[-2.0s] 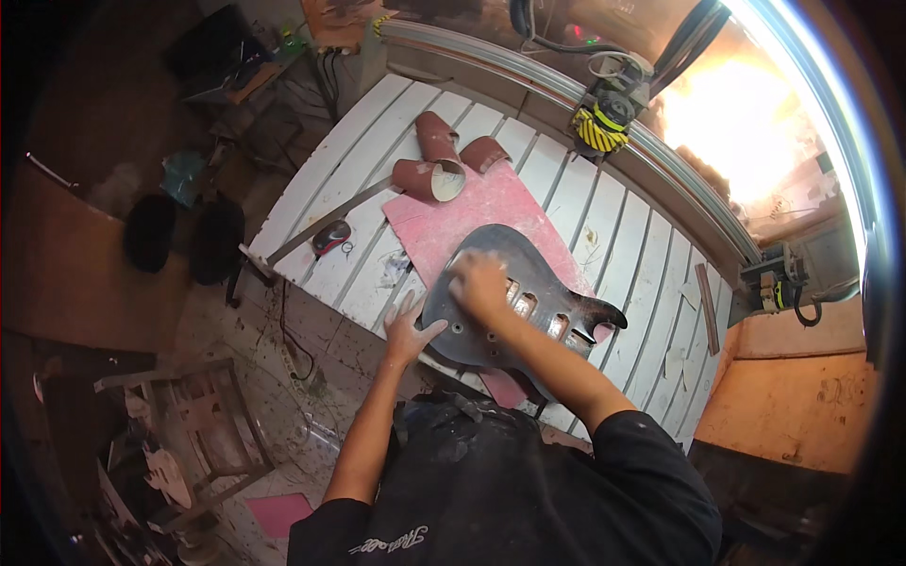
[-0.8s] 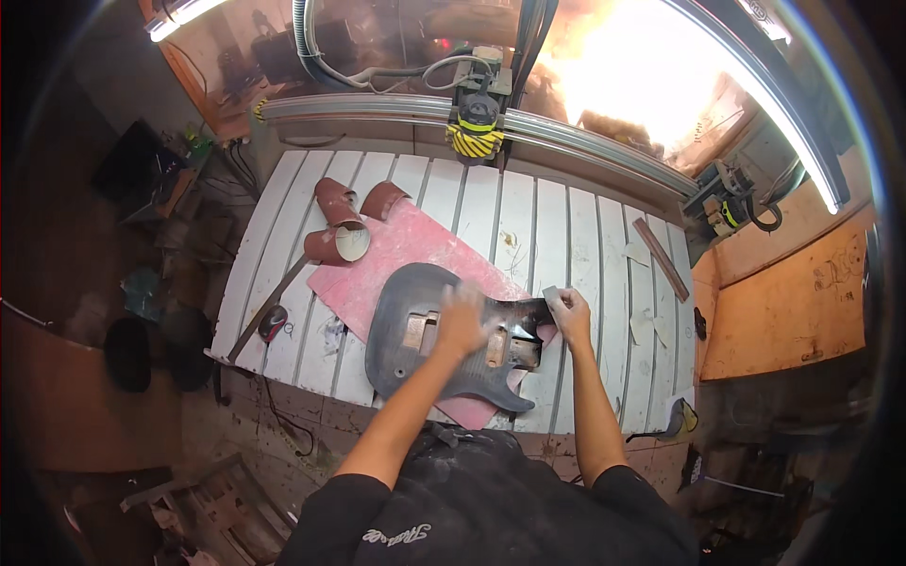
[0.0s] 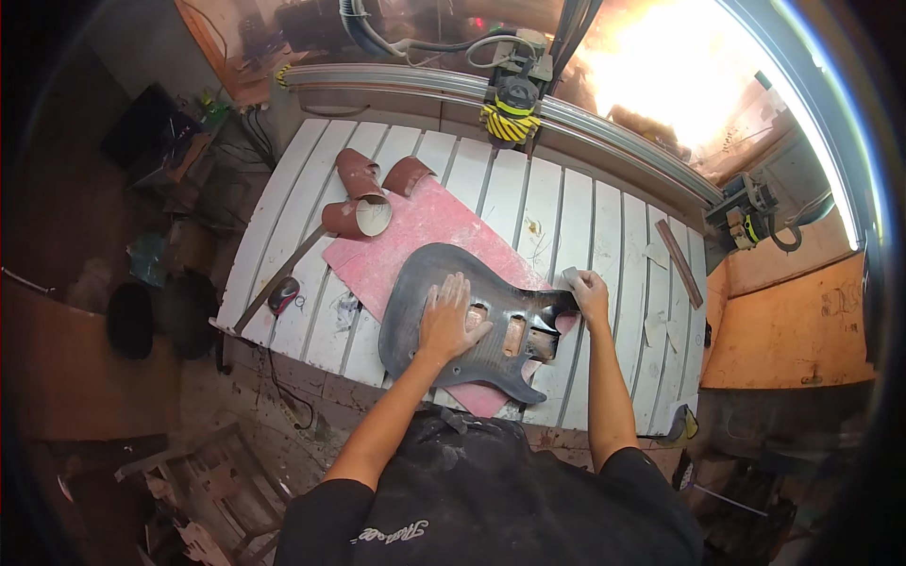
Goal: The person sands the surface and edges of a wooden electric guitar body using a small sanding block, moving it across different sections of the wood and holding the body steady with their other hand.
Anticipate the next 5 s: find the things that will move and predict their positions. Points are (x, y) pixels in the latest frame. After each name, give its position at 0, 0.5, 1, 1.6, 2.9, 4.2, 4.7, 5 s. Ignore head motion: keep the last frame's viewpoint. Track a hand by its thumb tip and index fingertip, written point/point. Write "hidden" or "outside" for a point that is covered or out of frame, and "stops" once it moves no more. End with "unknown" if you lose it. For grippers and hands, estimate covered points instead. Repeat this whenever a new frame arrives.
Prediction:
gray sandpaper piece: (571, 277) (563, 279) (571, 283) (572, 342) (565, 339) (531, 382) (523, 378) (551, 346)
small pale sanding block: hidden hidden hidden hidden hidden (536, 385) (520, 378) (554, 343)
dusty pink mat: (432, 258) (432, 258) (435, 257) (466, 252) (469, 255) (486, 257) stops
left hand: (480, 320)/(454, 277) (423, 357)/(391, 323) (415, 353)/(391, 319) (454, 307)/(426, 274) (443, 351)/(413, 313) (450, 304)/(413, 281) (457, 302)/(418, 279) (459, 302)/(420, 279)
right hand: (571, 276)/(573, 274) (566, 277)/(570, 277) (571, 282)/(576, 283) (571, 341)/(575, 340) (562, 340)/(566, 338) (531, 390)/(532, 376) (524, 395)/(523, 379) (547, 352)/(554, 348)

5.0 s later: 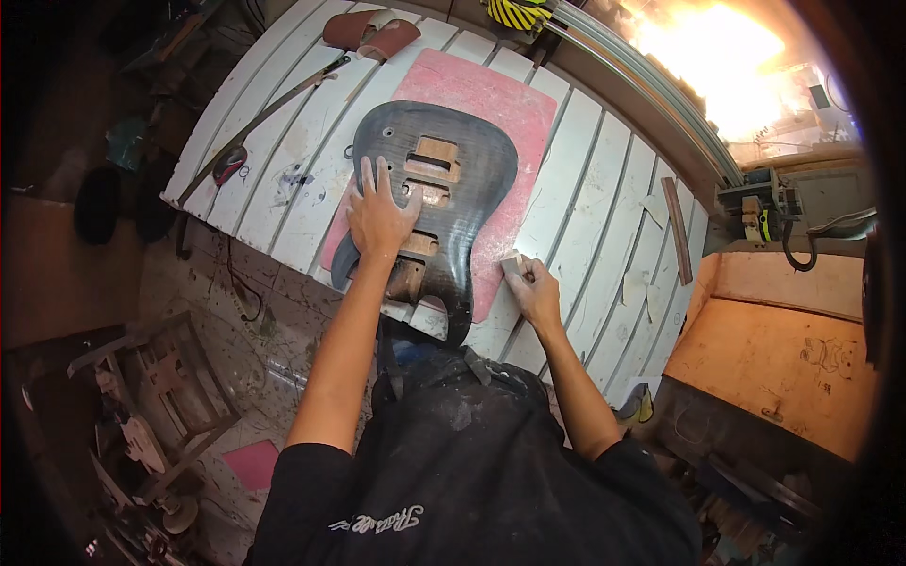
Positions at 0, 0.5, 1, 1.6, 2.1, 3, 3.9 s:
gray sandpaper piece: (514, 269) (493, 271) (475, 283) (480, 302) (476, 303) (483, 298) (387, 217)
small pale sanding block: (518, 267) (499, 302) (508, 301) (498, 311) (484, 312) (489, 298) (387, 217)
left hand: (417, 193)/(378, 159) (423, 206)/(397, 174) (457, 293)/(454, 273) (463, 312)/(464, 283) (463, 308)/(457, 289) (461, 291)/(454, 282) (369, 266)/(348, 238)
right hand: (508, 275)/(517, 273) (496, 278)/(497, 267) (514, 277)/(487, 271) (507, 286)/(476, 283) (477, 301)/(475, 281) (473, 311)/(493, 267) (387, 236)/(383, 208)

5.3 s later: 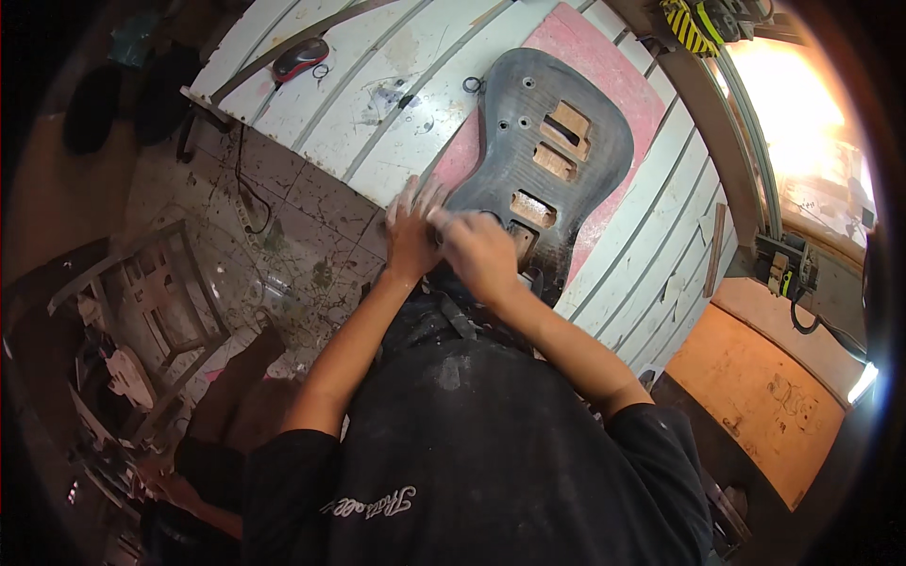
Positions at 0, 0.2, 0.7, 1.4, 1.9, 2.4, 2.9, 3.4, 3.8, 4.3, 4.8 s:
dark wooden electric guitar body: (548, 170) (548, 167) (546, 165) (528, 161) (534, 164) (535, 165) (534, 164) (537, 162) (539, 161) (551, 165) (530, 158)
gray sandpaper piece: (442, 221) (468, 183) (591, 245) (551, 280) (554, 266) (566, 233) (559, 252) (555, 273) (592, 234) (594, 237) (569, 258)
small pale sanding block: hidden hidden (595, 248) (554, 279) (556, 265) (566, 233) (560, 252) (556, 273) (600, 236) (602, 241) (625, 254)
left hand: (452, 234)/(444, 186) (448, 235)/(443, 187) (448, 221)/(428, 171) (552, 124)/(550, 77) stops
right hand: (459, 229)/(444, 202) (468, 212)/(463, 180) (580, 251)/(603, 239) (543, 280)/(560, 260) (545, 270)/(566, 253) (553, 246)/(575, 230) (554, 259)/(569, 244) (548, 274)/(562, 256) (594, 227)/(600, 222) (588, 248)/(604, 240) (563, 267)/(571, 272)

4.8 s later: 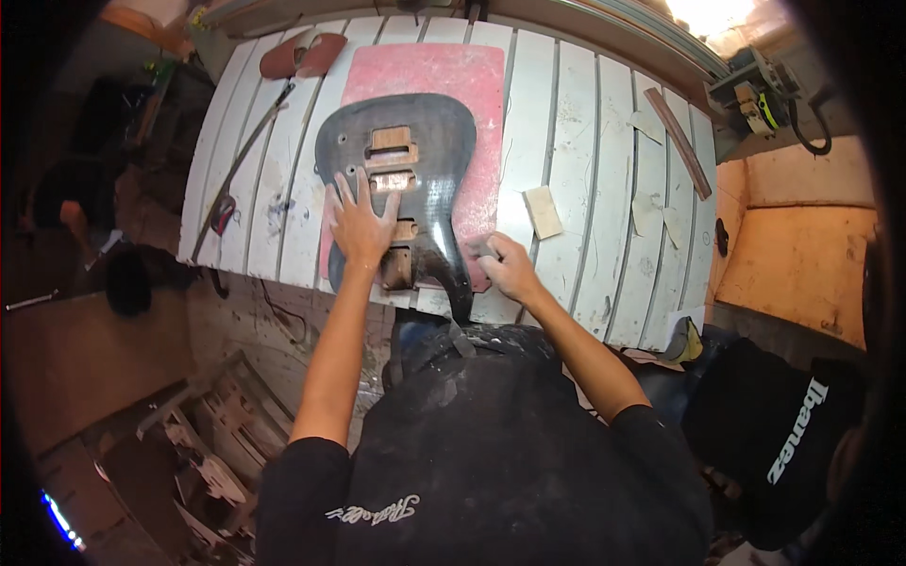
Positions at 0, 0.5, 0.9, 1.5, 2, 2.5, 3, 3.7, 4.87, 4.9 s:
gray sandpaper piece: (483, 250) (464, 255) (443, 227) (440, 281) (443, 242) (442, 238) (426, 284) (445, 215) (434, 224) (429, 240)
left hand: (395, 198)/(356, 171) (401, 190)/(376, 150) (403, 190)/(377, 150) (400, 191)/(368, 161) (397, 194)/(364, 166) (403, 200)/(368, 168) (388, 209)/(363, 178) stops
right hand: (481, 262)/(494, 262) (462, 279)/(466, 265) (453, 246)/(435, 227) (458, 282)/(436, 277) (457, 249)/(438, 243) (455, 261)/(437, 253) (442, 286)/(422, 282) (454, 237)/(436, 227) (458, 226)/(438, 212) (453, 243)/(431, 231)

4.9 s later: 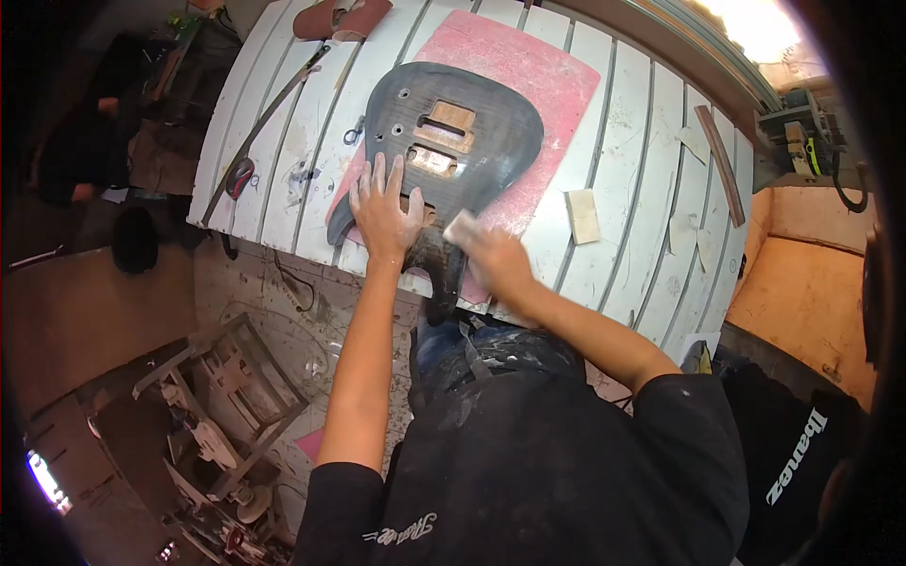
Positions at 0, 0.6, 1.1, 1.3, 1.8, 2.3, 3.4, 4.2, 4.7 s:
gray sandpaper piece: (462, 228) (504, 167) (510, 147) (500, 161) (499, 123) (491, 155) (488, 140) (488, 139) (486, 116)
right hand: (486, 233)/(465, 218) (512, 199)/(488, 177) (521, 180)/(501, 146) (522, 184)/(491, 153) (517, 157)/(485, 126) (513, 169)/(481, 140) (509, 160)/(479, 130) (507, 154)/(478, 128) (502, 137)/(476, 113)

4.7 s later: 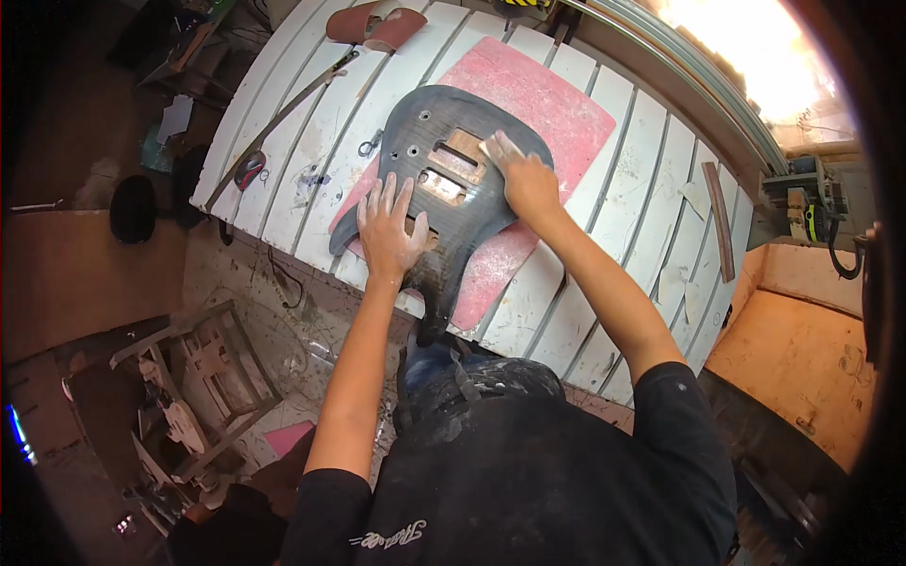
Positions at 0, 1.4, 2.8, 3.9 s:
gray sandpaper piece: (498, 150) (461, 250) (493, 223) (491, 229)
right hand: (511, 173)/(489, 146) (489, 268)/(452, 239) (498, 263)/(475, 231) (494, 259)/(475, 236)

